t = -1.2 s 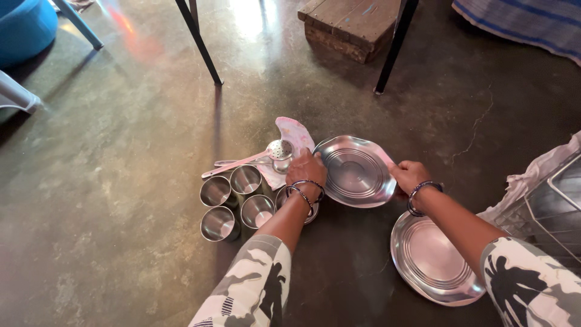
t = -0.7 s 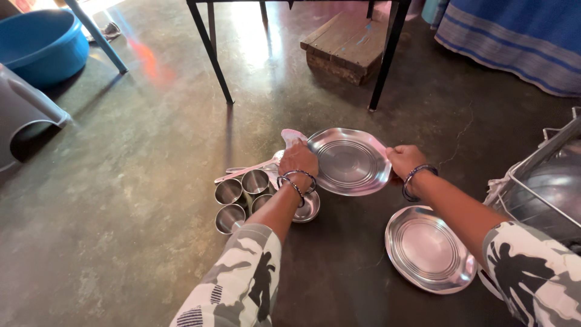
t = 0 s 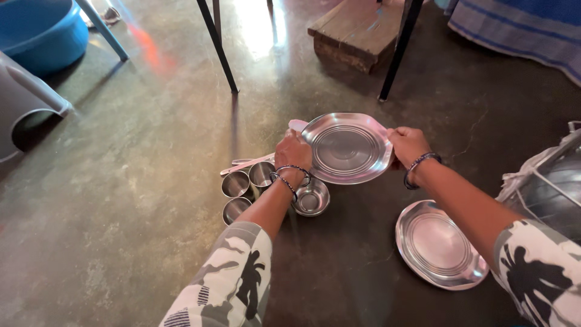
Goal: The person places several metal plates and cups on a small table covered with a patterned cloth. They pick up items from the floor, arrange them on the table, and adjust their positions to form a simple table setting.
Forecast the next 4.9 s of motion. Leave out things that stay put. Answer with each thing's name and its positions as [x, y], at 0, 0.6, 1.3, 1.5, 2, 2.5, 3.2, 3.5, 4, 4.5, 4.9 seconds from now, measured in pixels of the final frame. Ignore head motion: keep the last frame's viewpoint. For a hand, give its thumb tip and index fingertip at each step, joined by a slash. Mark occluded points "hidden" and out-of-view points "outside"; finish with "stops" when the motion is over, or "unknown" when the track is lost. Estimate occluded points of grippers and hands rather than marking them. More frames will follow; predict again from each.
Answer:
steel plate with wavy rim: [346, 148] [336, 133] outside outside hidden hidden hidden hidden hidden hidden hidden
left hand: [297, 136]/[296, 137] [293, 121]/[294, 126] outside outside unknown
right hand: [389, 131]/[385, 142] [377, 115]/[373, 122] outside outside unknown

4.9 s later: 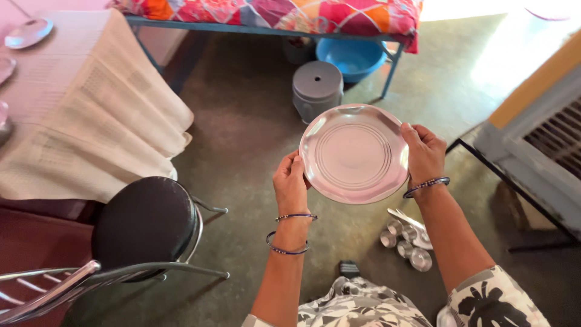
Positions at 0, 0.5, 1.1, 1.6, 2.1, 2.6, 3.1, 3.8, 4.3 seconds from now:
steel plate with wavy rim: [354, 153] [325, 129] [266, 103] [231, 78] [216, 44] [197, 37] [174, 26] [128, 30] [108, 36]
left hand: [296, 155]/[305, 150] [275, 146]/[282, 139] [220, 122]/[227, 116] [189, 97]/[196, 91] [184, 67]/[188, 62] [166, 58]/[170, 53] [143, 47]/[147, 43] [101, 52]/[104, 48] [85, 58]/[88, 56]
right hand: [406, 125]/[401, 129] [362, 89]/[356, 96] [295, 66]/[292, 75] [253, 42]/[252, 51] [229, 7]/[230, 17] [209, 3]/[209, 12] outside/[187, 4] outside/[137, 8] [110, 9]/[114, 16]

